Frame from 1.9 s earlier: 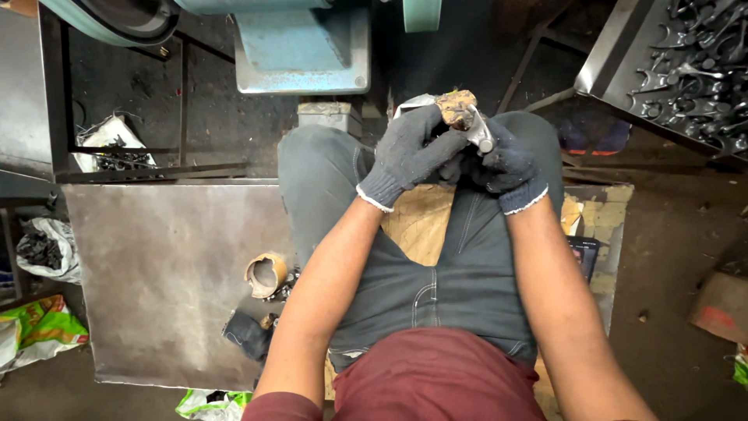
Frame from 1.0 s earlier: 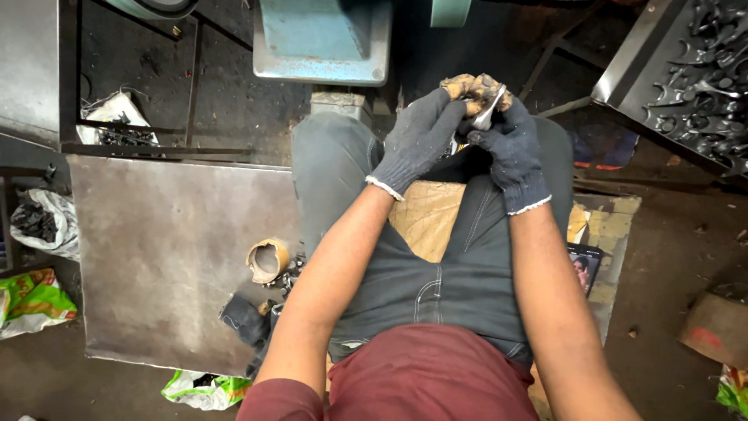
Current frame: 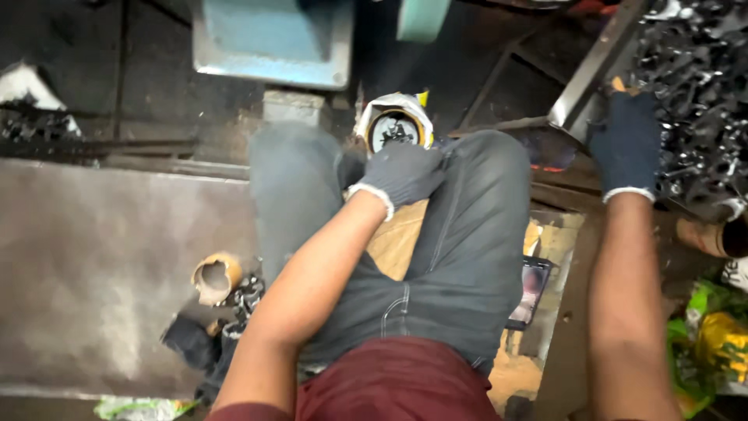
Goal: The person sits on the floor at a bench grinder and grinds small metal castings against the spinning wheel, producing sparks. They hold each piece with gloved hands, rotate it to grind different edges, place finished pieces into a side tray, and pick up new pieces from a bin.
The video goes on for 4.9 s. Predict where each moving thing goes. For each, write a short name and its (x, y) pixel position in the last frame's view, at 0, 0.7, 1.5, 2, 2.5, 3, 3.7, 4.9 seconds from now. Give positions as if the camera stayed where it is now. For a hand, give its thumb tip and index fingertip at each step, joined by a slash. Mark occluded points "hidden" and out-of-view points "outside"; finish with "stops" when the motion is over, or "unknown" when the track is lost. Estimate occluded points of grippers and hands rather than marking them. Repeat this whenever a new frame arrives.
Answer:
forked metal casting: hidden (436, 135) (435, 135) (427, 130) (410, 68) (431, 63) hidden hidden
left hand: (440, 169)/(429, 165) (434, 148)/(433, 115) (426, 142)/(428, 101) (418, 131)/(409, 130) (406, 72)/(394, 79) (426, 71)/(418, 77) (416, 160)/(406, 151) (428, 134)/(427, 109)
right hand: (601, 128)/(615, 102) (442, 147)/(451, 128) (434, 149)/(438, 135) (431, 139)/(431, 145) (420, 78)/(416, 85) (444, 75)/(443, 75) (567, 132)/(583, 126) (448, 122)/(456, 98)

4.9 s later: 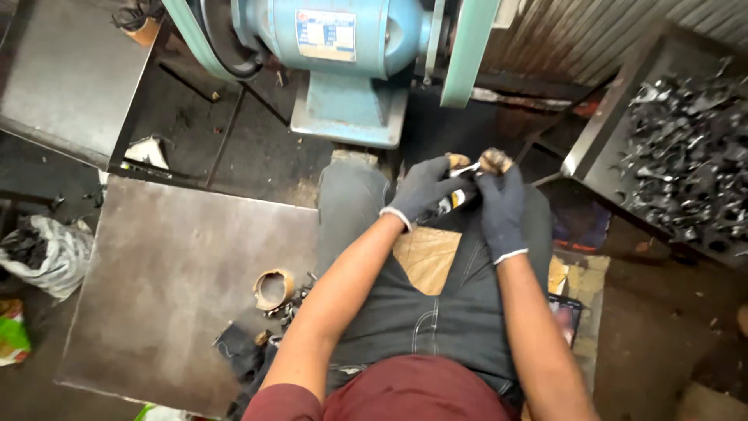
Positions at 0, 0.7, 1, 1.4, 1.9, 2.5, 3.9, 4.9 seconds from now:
forked metal casting: (465, 170) (467, 173) (467, 175) (461, 177) (447, 139) (469, 131) hidden hidden
forked metal casting: hidden hidden hidden hidden hidden hidden (505, 173) (458, 154)
left hand: (466, 178)/(464, 161) (457, 183)/(458, 172) (462, 174)/(458, 177) (454, 170)/(445, 176) (444, 138)/(435, 147) (464, 136)/(458, 145) (485, 182)/(481, 196) (456, 159)/(449, 167)
right hand: (481, 172)/(487, 155) (465, 183)/(477, 168) (473, 183)/(473, 170) (466, 180)/(460, 185) (456, 145)/(451, 150) (479, 142)/(477, 144) (521, 172)/(537, 152) (468, 163)/(467, 169)

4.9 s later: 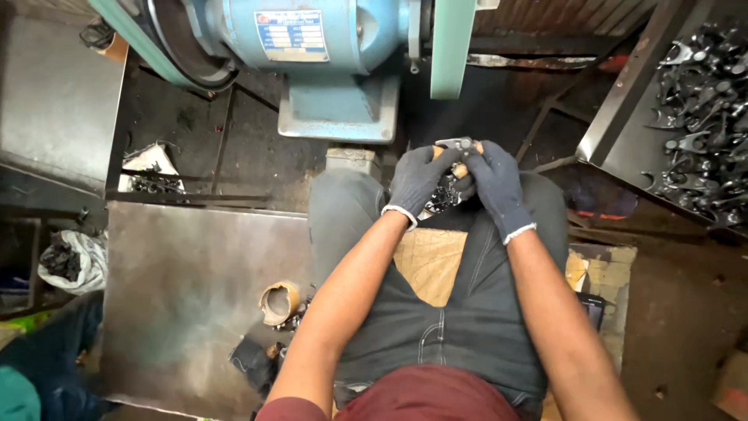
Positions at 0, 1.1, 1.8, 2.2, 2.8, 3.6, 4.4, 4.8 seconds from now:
forked metal casting: hidden hidden hidden hidden (467, 160) (468, 161) (465, 160) (444, 127)
left hand: (454, 152)/(448, 159) (451, 150)/(436, 156) (489, 163)/(482, 158) (464, 168)/(474, 139) (460, 162)/(464, 144) (458, 158)/(456, 158) (459, 158)/(454, 162) (444, 124)/(435, 136)
right hand: (469, 154)/(468, 160) (526, 144)/(525, 135) unknown

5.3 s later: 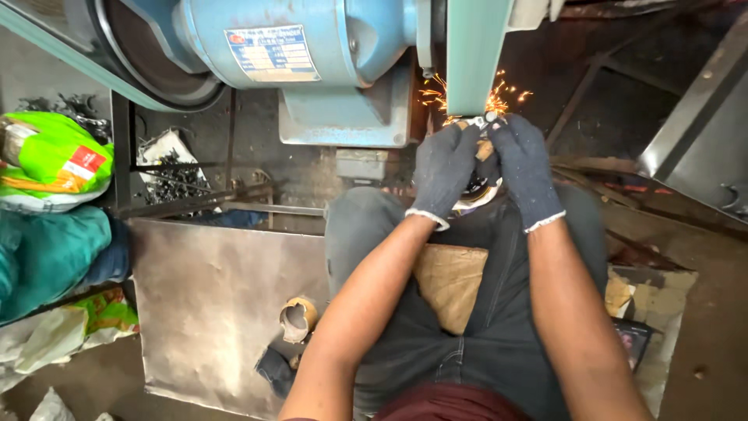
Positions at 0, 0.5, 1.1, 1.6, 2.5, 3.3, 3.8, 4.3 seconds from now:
forked metal casting: (479, 120) (481, 164) hidden hidden hidden hidden hidden hidden
forked metal casting: hidden hidden hidden hidden (653, 166) (501, 210) (497, 205) (478, 195)
left hand: (473, 126)/(471, 132) (475, 164)/(472, 182) (482, 193)/(462, 194) (509, 209)/(495, 199) (510, 213)/(510, 188) (498, 224)/(515, 185) (485, 207)/(493, 175) (460, 191)/(466, 177)
right hand: (496, 129)/(491, 129) (502, 171)/(492, 177) (671, 179)/(701, 167) (697, 145)/(747, 126) (661, 179)/(681, 154) (521, 216)/(508, 188) (505, 209)/(499, 202) (486, 202)/(481, 191)

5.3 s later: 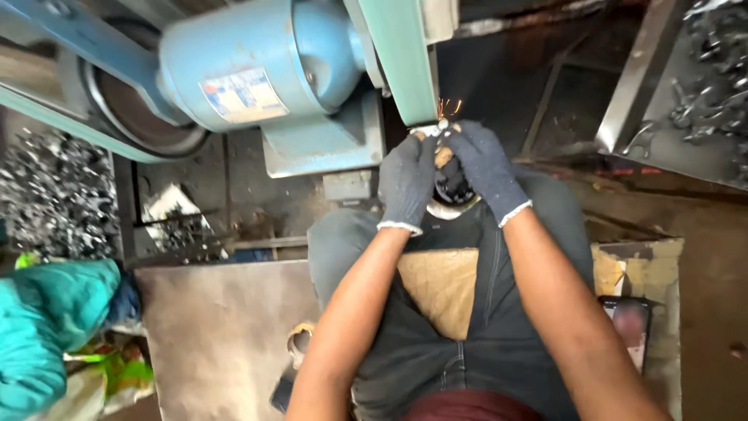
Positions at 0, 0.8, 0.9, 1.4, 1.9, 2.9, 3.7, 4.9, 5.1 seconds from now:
left hand: (431, 140)/(426, 146) (446, 191)/(428, 188) (454, 203)/(446, 195) (492, 235)/(485, 220) (506, 242)/(492, 222) (493, 249)/(480, 235) (491, 223)/(491, 215) (456, 201)/(459, 191) (465, 208)/(466, 183)
right hand: (451, 138)/(446, 138) (668, 300)/(710, 274) (661, 353)/(694, 325) (627, 351)/(672, 340) (658, 349)/(672, 322) (711, 267)/(744, 251) (586, 178)/(609, 160) (465, 222)/(480, 210) (480, 214)/(495, 196)

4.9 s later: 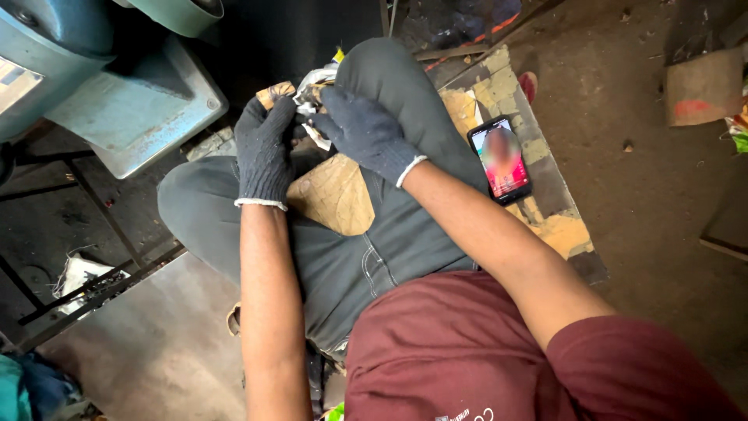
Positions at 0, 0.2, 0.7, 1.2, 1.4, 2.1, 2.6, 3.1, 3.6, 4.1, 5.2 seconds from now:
forked metal casting: (306, 103) (304, 89) (304, 86) (284, 72) (241, 46) (249, 34) hidden hidden hidden hidden hidden
forked metal casting: hidden hidden hidden hidden hidden hidden hidden (323, 58) (283, 83) (267, 78) (252, 38)
left hand: (288, 99)/(289, 89) (295, 99)/(287, 76) (295, 100)/(298, 94) (272, 84)/(275, 79) (238, 62)/(245, 79) (239, 42)/(247, 56) (280, 80)/(275, 90) (321, 83)/(301, 59) (267, 86)/(272, 77) (259, 84)/(262, 90) (248, 52)/(250, 58)
right hand: (315, 119)/(324, 102) (321, 103)/(328, 80) (329, 109)/(332, 87) (305, 83)/(301, 72) (267, 54)/(273, 58) (263, 32)/(263, 35) outside (335, 40)/(334, 11) (291, 91)/(297, 90) (285, 82)/(288, 81) (281, 36)/(277, 28)

